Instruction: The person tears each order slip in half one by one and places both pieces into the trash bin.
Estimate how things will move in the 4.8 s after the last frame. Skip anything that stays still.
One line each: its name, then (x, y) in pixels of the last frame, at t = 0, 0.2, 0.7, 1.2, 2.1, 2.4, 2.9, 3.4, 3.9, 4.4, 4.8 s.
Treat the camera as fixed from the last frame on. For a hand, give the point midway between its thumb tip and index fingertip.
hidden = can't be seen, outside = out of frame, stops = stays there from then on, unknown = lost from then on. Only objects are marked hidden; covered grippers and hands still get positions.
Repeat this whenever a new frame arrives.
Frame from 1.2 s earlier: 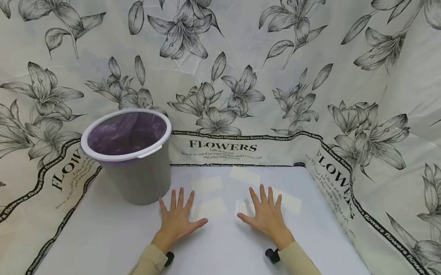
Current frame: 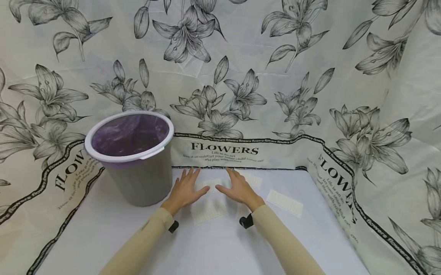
white lined order slip: (210, 186) (210, 186) (210, 186) (210, 186) (210, 186) (210, 186) (207, 189) (207, 191) (209, 193) (211, 195) (215, 195)
left hand: (211, 176) (209, 175) (203, 175) (201, 179) (202, 184) (203, 186) (204, 186) (203, 188) (204, 186) (206, 186) (209, 185)
right hand: (228, 175) (225, 173) (228, 170) (229, 174) (227, 178) (226, 180) (224, 183) (226, 185) (227, 184) (230, 186) (233, 186)

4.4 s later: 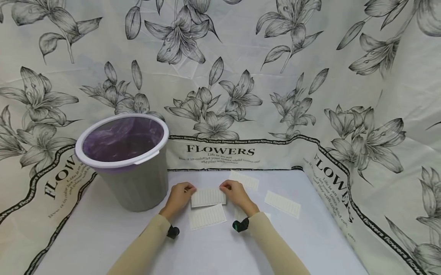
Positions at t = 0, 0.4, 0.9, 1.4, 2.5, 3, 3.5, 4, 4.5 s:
white lined order slip: (208, 198) (212, 198) (212, 202) (214, 208) (217, 220) (217, 224) (216, 227) stops
left hand: (203, 189) (206, 188) (206, 191) (215, 196) (222, 210) (223, 213) stops
right hand: (227, 187) (230, 188) (232, 193) (233, 199) (231, 207) (229, 213) (227, 216) stops

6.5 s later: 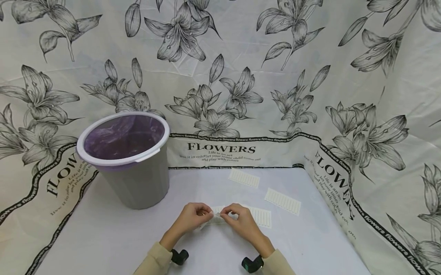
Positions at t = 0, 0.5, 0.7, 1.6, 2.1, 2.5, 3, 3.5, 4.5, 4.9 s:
white lined order slip: (214, 218) (213, 219) (209, 222) (193, 220) (184, 222) (180, 222) (177, 223) (174, 224) (151, 187) (133, 165)
half of a lined order slip: hidden hidden hidden (224, 219) (230, 216) (229, 213) (224, 210) (213, 201) (180, 173) (166, 159)
left hand: (220, 213) (218, 214) (216, 213) (203, 209) (191, 210) (188, 209) (186, 210) (184, 211) (160, 178) (137, 156)
right hand: (227, 214) (228, 214) (229, 213) (235, 209) (240, 206) (238, 203) (233, 200) (221, 192) (190, 164) (178, 150)

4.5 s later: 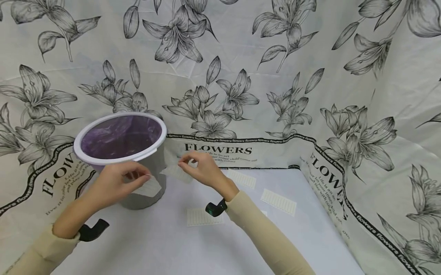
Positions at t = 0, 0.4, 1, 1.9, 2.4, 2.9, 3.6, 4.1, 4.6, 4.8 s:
white lined order slip: (147, 186) (130, 164) (106, 142) (105, 141) (108, 147) hidden hidden hidden hidden hidden
half of a lined order slip: (176, 173) (163, 159) (150, 136) (135, 135) (137, 136) hidden hidden hidden hidden hidden
left hand: (157, 178) (135, 156) (106, 133) (110, 135) (112, 138) (117, 139) (147, 156) (184, 177) (202, 188) (202, 189)
right hand: (187, 164) (175, 150) (162, 126) (146, 127) (149, 128) (154, 127) (195, 144) (219, 160) (225, 181) (227, 187)

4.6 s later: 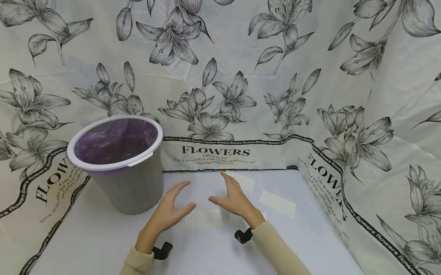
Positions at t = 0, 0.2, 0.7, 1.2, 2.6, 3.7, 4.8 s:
white lined order slip: (203, 220) (203, 220) (203, 220) (203, 220) (203, 221) (204, 228) (203, 234)
left hand: (199, 192) (199, 192) (201, 201) (200, 210) (201, 217) (207, 218) (208, 223)
right hand: (222, 184) (225, 189) (224, 201) (219, 209) (218, 212) (216, 217) (213, 221)

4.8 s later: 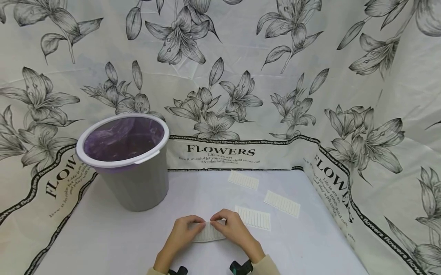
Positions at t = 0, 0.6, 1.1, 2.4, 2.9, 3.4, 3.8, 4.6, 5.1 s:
white lined order slip: (208, 233) (207, 232) (207, 230) (203, 235) (202, 235) (202, 232) (202, 235) (198, 230) (193, 228)
half of a lined order slip: hidden hidden hidden hidden hidden hidden hidden (216, 232) (215, 222)
left hand: (212, 222) (211, 221) (211, 219) (210, 220) (209, 220) (210, 220) (210, 222) (208, 221) (201, 214)

